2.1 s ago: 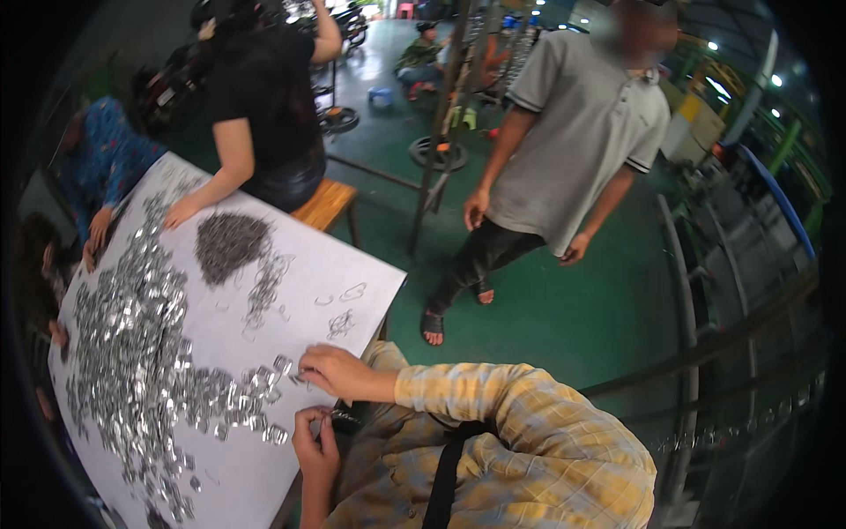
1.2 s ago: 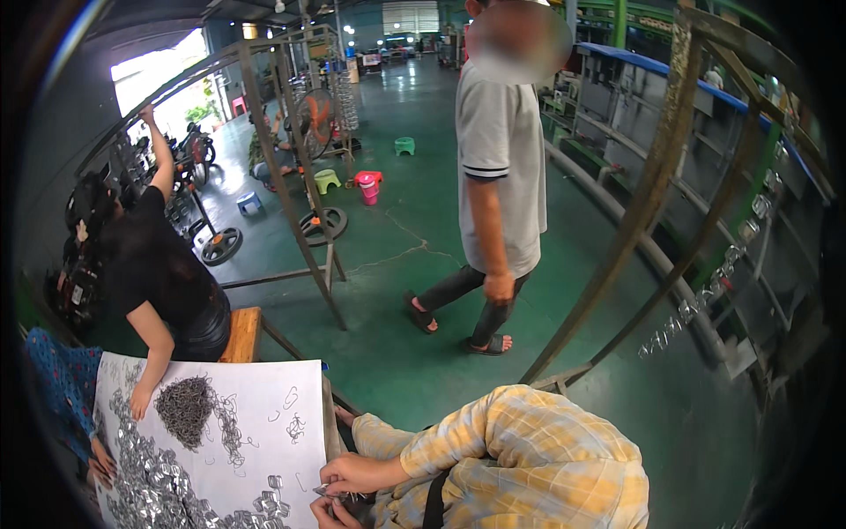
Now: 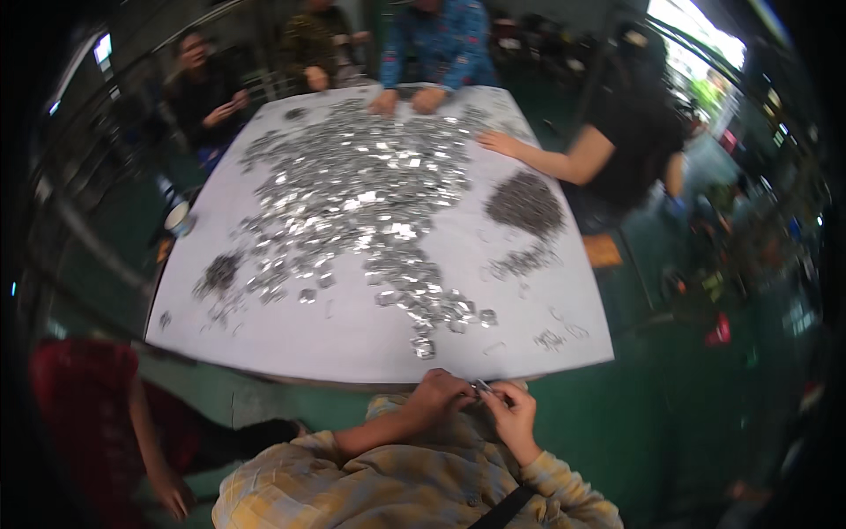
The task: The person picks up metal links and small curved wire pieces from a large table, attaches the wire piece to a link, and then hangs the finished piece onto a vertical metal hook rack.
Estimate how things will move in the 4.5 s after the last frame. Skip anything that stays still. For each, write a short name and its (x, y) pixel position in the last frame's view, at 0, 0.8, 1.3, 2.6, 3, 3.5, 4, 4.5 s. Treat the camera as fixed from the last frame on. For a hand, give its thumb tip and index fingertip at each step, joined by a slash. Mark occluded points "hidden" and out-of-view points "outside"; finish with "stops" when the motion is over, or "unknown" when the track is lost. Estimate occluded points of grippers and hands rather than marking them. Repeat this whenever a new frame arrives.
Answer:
chain of metal links and wire hooks: (476, 394) (483, 389) (469, 392) (467, 385) (485, 385) (484, 392) (486, 392) (495, 383)
square silver metal link: (488, 317) (488, 317) (488, 317) (488, 317) (488, 317) (488, 317) (496, 323) (503, 366)
left hand: (466, 400)/(467, 392) (474, 402)/(474, 394) (446, 314)/(446, 311) (451, 319)/(448, 321) (478, 381)/(479, 376) (476, 387)/(478, 383) (478, 388)/(479, 386) (491, 380)/(490, 377)
right hand: (484, 393)/(488, 389) (493, 387)/(496, 383) (481, 398)/(483, 391) (472, 394)/(478, 388) (489, 394)/(494, 388) (504, 364)/(509, 360) (499, 323)/(503, 319) (504, 373)/(507, 367)

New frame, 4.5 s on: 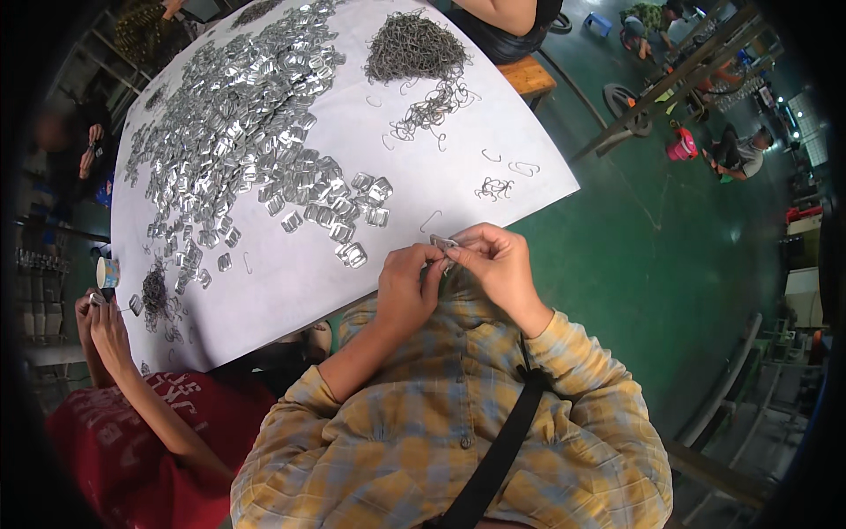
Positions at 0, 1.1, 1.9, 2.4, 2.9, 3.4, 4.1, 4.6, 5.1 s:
chain of metal links and wire hooks: (447, 264) (455, 262) (444, 269) (431, 279) (448, 270) (462, 270) (463, 265) (459, 262) (449, 281)
square silver metal link: hidden hidden (423, 213) (400, 208) (434, 234) (464, 257) hidden hidden hidden
small curved wire hook: hidden hidden hidden hidden hidden hidden (403, 135) (458, 248) hidden
left hand: (441, 263)/(437, 260) (384, 172)/(380, 169) (434, 264)/(434, 259) (413, 267)/(414, 265) (431, 264)/(432, 261) (445, 272)/(445, 267) (394, 145)/(395, 142) (455, 253)/(455, 247) (441, 280)/(444, 274)
right hand: (452, 250)/(453, 242) (466, 265)/(469, 242) (456, 261)/(460, 235) (410, 210)/(415, 208) (442, 238)/(445, 225) (472, 263)/(475, 252) (478, 268)/(482, 254) (470, 265)/(476, 234) (426, 210)/(425, 187)

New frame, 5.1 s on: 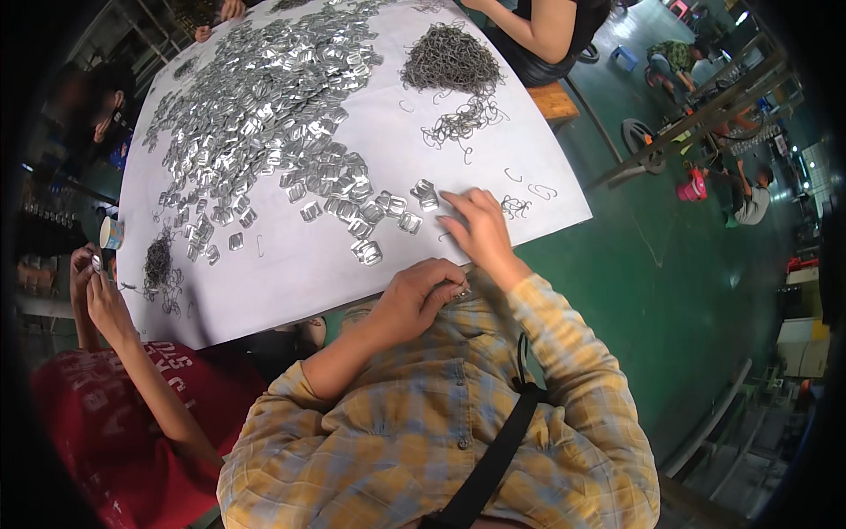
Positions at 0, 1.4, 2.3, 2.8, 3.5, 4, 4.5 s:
chain of metal links and wire hooks: (461, 290) (467, 285) (472, 281) (468, 268) (455, 297) (443, 299) (453, 290)
square silver metal link: (428, 202) (477, 260) hidden hidden hidden hidden hidden
square silver metal link: (423, 190) (423, 190) (423, 190) (423, 190) (423, 190) (434, 196) (454, 273)
small curved wire hook: hidden hidden (423, 133) (458, 254) hidden hidden hidden
left hand: (454, 288)/(458, 283) (464, 276)/(460, 269) (401, 125)/(402, 128) (451, 256)/(457, 250) (445, 289)/(454, 283) (436, 292)/(441, 284) (446, 289)/(447, 282)
right hand: (445, 219)/(447, 197) (483, 267)/(475, 240) (489, 288)/(483, 265) (482, 276)/(490, 243) (450, 216)/(460, 200) (432, 209)/(431, 190) (466, 275)/(451, 255)

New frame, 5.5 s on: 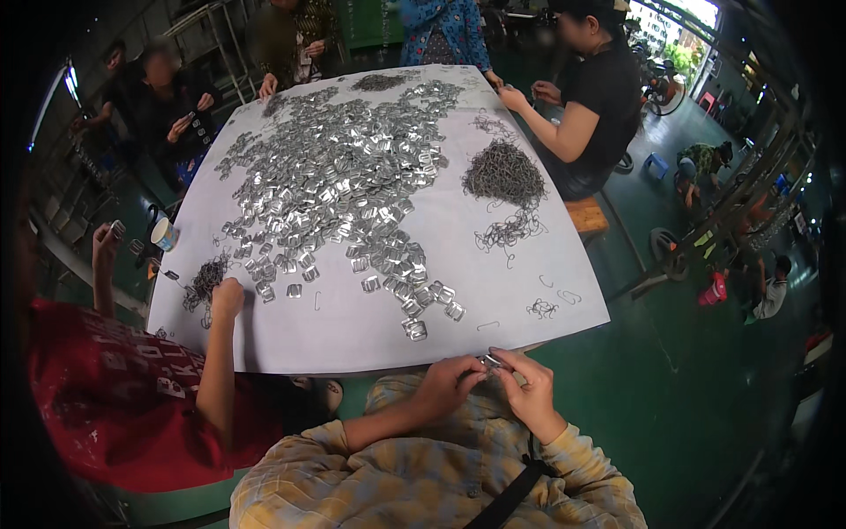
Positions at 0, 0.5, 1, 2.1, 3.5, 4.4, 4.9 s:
chain of metal links and wire hooks: (486, 365) (496, 371) (503, 371) (483, 376) (486, 375) (507, 361) (488, 369)
left hand: (481, 376)/(480, 371) (476, 361)/(475, 342) (456, 307)/(441, 275) unknown
right hand: (500, 369)/(495, 349) (515, 375)/(513, 354) (516, 376)/(516, 356) (495, 382)/(492, 361) (498, 386)/(498, 355) (512, 371)/(527, 338) (509, 363)/(521, 332)

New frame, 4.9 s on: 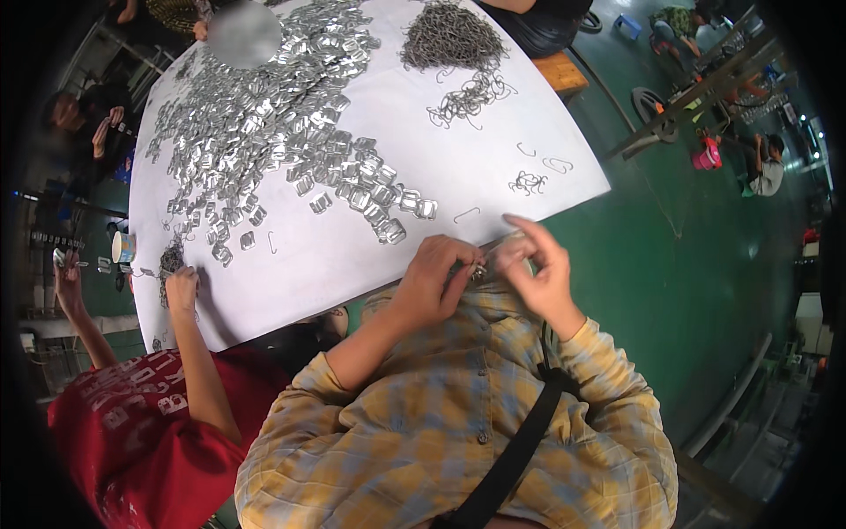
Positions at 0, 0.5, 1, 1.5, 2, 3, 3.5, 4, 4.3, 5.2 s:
chain of metal links and wire hooks: (477, 270) (459, 281) (473, 266) (473, 265) (487, 259) (485, 262) (480, 266) (486, 259) stops
square silver metal link: (427, 209) (406, 203) (482, 245) (485, 249) (492, 252) hidden hidden hidden hidden hidden
small clump of wire hooks: hidden hidden (451, 111) (451, 111) (451, 111) (458, 164) stops
small curved wire hook: hidden hidden hidden hidden hidden hidden hidden (431, 163) (434, 193) (478, 248)
left hand: (464, 268)/(469, 263) (440, 279)/(443, 275) (456, 267)/(457, 263) (460, 271)/(458, 265) (474, 274)/(476, 265) (431, 168)/(428, 170) (433, 172)/(432, 171) (420, 182)/(425, 174) (431, 199)/(430, 194) (470, 254)/(470, 248)
right hand: (501, 258)/(508, 219) (408, 222)/(410, 206) (484, 255)/(480, 234) (485, 262)/(482, 242) (504, 263)/(500, 245) (502, 266)/(499, 249) (499, 266)/(497, 251) (501, 261)/(499, 240) (495, 261)/(496, 236) (492, 263)/(496, 232)

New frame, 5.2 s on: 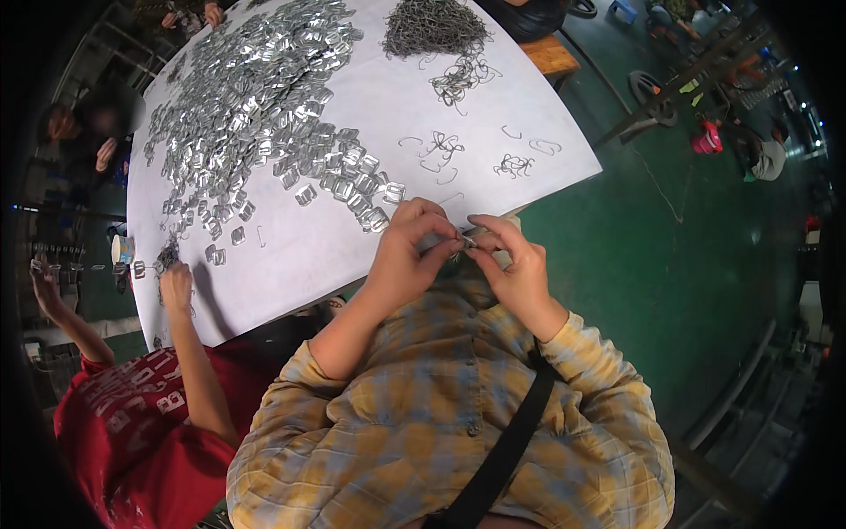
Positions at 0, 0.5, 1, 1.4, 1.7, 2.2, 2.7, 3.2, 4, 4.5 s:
chain of metal links and wire hooks: (464, 245) (452, 267) (455, 259) (469, 248) (468, 244) (469, 246) (478, 236) (470, 240) (453, 284) (450, 273)
square silver metal link: (394, 193) (394, 193) (448, 186) (478, 226) (469, 234) hidden hidden hidden hidden hidden
square silver metal link: hidden hidden hidden hidden hidden hidden hidden (379, 183) (379, 183) (409, 165)
small curved wire hook: hidden hidden (411, 142) (411, 142) (411, 142) (432, 172) (464, 218) (466, 229) hidden hidden
left hand: (451, 242)/(450, 236) (442, 268)/(442, 262) (439, 256)/(437, 255) (460, 250)/(458, 244) (457, 255)/(457, 248) (406, 141)/(403, 143) (452, 217)/(451, 214) (452, 236)/(453, 233) (434, 290)/(437, 289) (434, 266)/(439, 265)
right hand: (475, 251)/(476, 218) (419, 223)/(414, 195) (439, 198)/(448, 190) (483, 237)/(476, 212) (481, 244)/(477, 228) (489, 249)/(484, 230) (487, 245)/(487, 212) (477, 244)/(487, 214) (379, 208)/(376, 184) (414, 165)/(411, 167)

